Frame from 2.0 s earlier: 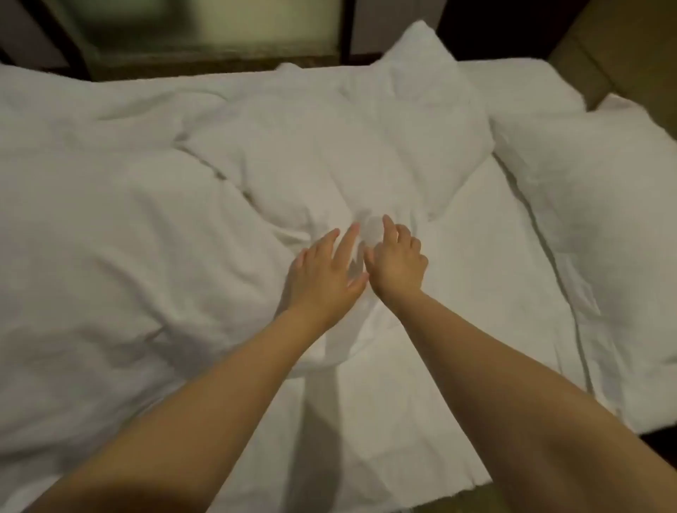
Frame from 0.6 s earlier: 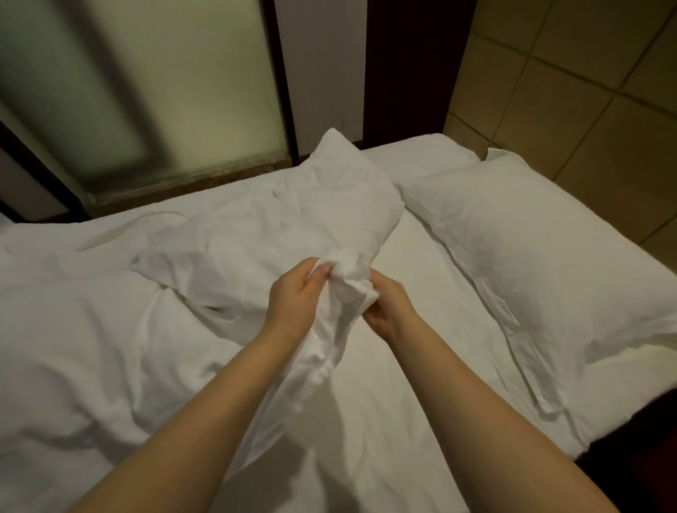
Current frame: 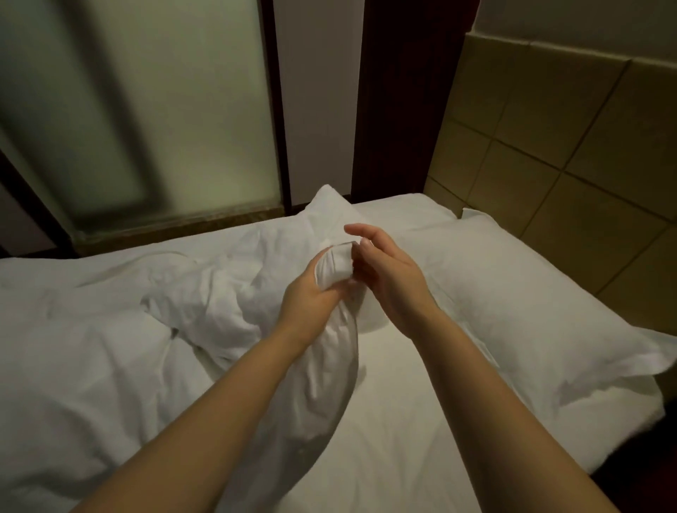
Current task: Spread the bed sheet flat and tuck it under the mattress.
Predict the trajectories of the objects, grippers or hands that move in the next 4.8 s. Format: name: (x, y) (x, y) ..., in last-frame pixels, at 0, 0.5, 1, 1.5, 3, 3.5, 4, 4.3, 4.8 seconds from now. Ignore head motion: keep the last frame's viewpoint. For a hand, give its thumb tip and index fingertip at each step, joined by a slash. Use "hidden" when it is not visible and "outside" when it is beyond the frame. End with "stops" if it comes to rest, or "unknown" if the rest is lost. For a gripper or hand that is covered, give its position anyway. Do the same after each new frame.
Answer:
white duvet: (201, 349) (157, 370) (151, 378) (137, 376) (367, 367) (343, 306) (427, 307) (446, 319) (458, 312)
left hand: (354, 270)/(347, 248) (271, 242)/(285, 258) (208, 244)/(204, 230) (351, 261)/(335, 296) (507, 305)/(498, 298) (465, 254)/(467, 250) (485, 214)/(480, 225) (519, 244)/(501, 269) (560, 197)/(529, 240)
right hand: (354, 239)/(342, 229) (313, 311)/(352, 266) (291, 260)/(295, 269) (327, 316)/(335, 303) unknown

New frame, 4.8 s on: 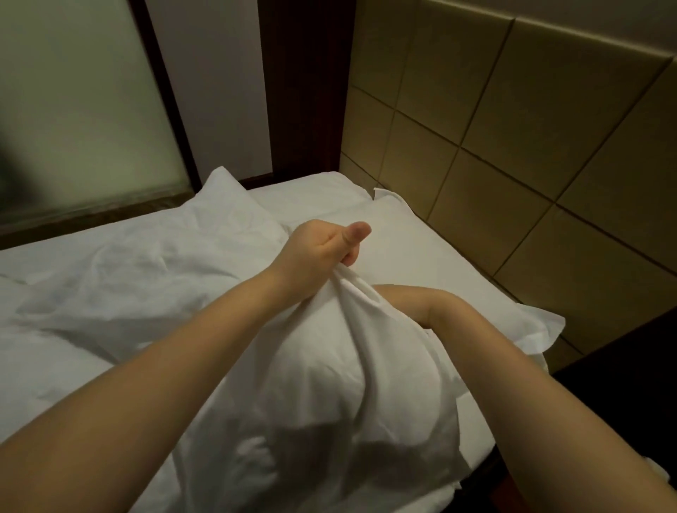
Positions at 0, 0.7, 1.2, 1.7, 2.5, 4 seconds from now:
white duvet: (264, 370) (276, 344) (283, 356) (452, 300) (429, 315) (395, 251)
left hand: (373, 209)/(345, 267) (386, 229)/(366, 240) (347, 245)/(337, 253) (492, 159)/(479, 160) (467, 264)/(462, 251) (469, 260)/(461, 247)
right hand: (345, 308)/(337, 313) (387, 244)/(377, 265) (424, 265)/(426, 278) (557, 252)/(548, 255) (517, 307)/(523, 299) (479, 271)/(480, 266)

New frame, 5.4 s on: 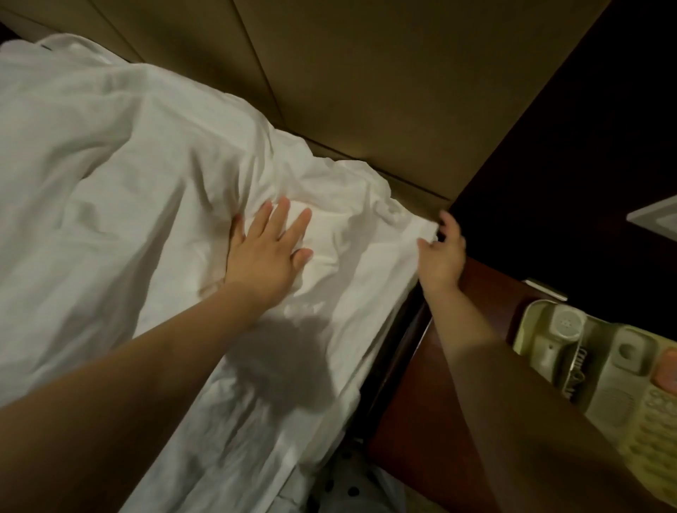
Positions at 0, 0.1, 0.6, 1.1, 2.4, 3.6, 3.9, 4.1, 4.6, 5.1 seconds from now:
white duvet: (148, 243) (167, 244) (58, 339) (58, 339) outside outside outside outside outside outside
left hand: (309, 243)/(305, 203) (322, 248)/(317, 207) (261, 394)/(243, 350) outside outside outside outside outside outside outside
right hand: (423, 240)/(446, 215) (466, 254)/(490, 234) (332, 315)/(336, 276) outside outside outside outside outside outside outside

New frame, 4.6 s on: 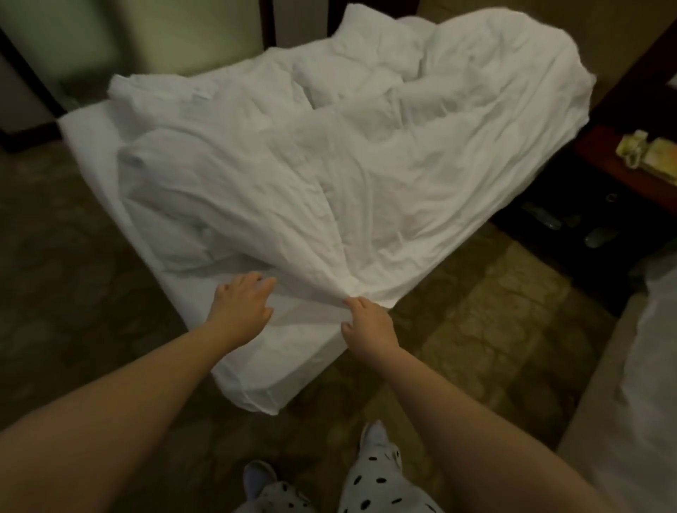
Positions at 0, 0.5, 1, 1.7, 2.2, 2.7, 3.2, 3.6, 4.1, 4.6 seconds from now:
white duvet: (338, 148) (349, 144) (349, 144) (321, 144) (319, 141) (294, 164) (282, 173) (288, 209) (294, 200) (305, 153)
left hand: (274, 302)/(274, 275) (238, 278)/(237, 248) (229, 193)/(219, 166) (211, 134)/(214, 116) (178, 204)/(198, 194) (32, 368)/(95, 356) outside/(33, 368) outside/(32, 382) outside/(27, 404) (26, 230)/(62, 220)
right hand: (345, 318)/(343, 296) (283, 263)/(288, 245) (261, 172)/(271, 159) (218, 110)/(224, 122) (216, 175)/(235, 185) (75, 380)/(89, 381) outside outside outside (60, 221)/(100, 208)

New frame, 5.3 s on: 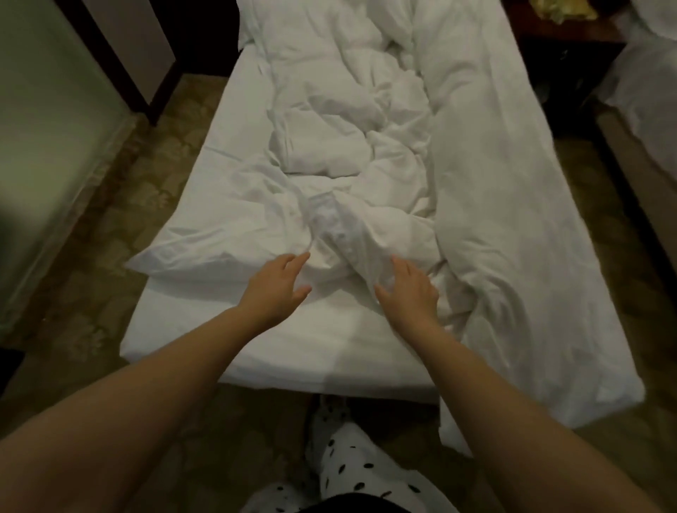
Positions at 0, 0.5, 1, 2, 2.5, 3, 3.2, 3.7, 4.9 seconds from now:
white duvet: (402, 180) (402, 180) (373, 190) (258, 183) (176, 174) (127, 162) (113, 162) (111, 147) (67, 135)
left hand: (310, 282)/(306, 248) (297, 232)/(278, 189) (284, 233)/(295, 221) outside/(25, 231) outside outside outside outside outside
right hand: (378, 279)/(394, 253) (328, 217)/(351, 194) (307, 232)/(311, 227) (13, 264)/(55, 265) outside outside outside outside outside

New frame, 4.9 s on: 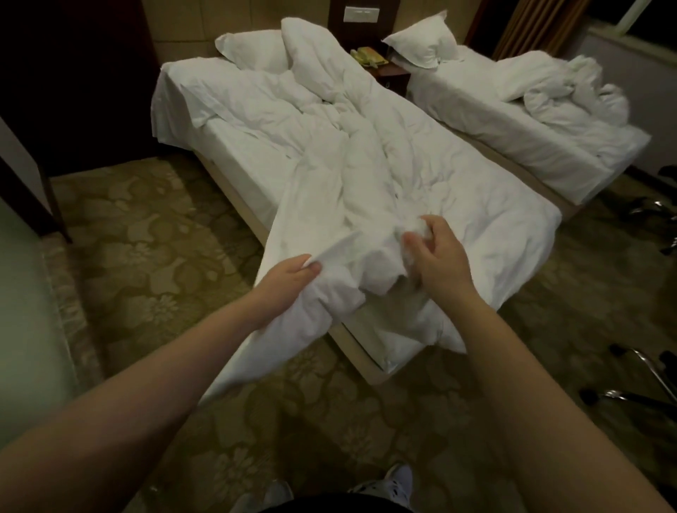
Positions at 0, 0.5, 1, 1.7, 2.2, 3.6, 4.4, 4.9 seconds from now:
white duvet: (381, 180) (365, 165) (352, 183) (471, 200) (456, 200) (296, 125) (303, 108) (251, 124)
left hand: (318, 261)/(320, 279) (282, 235)/(282, 232) (238, 275)/(244, 281) (415, 272)/(404, 227) (460, 293)/(451, 261) (313, 251)/(310, 246) (293, 179)/(308, 203) (202, 186)/(205, 201)
right hand: (395, 231)/(403, 227) (268, 234)/(283, 252) (267, 249)/(279, 231) (443, 247)/(433, 261) (547, 241)/(523, 252) (276, 265)/(325, 232) (314, 247)/(337, 244) (228, 231)/(252, 237)

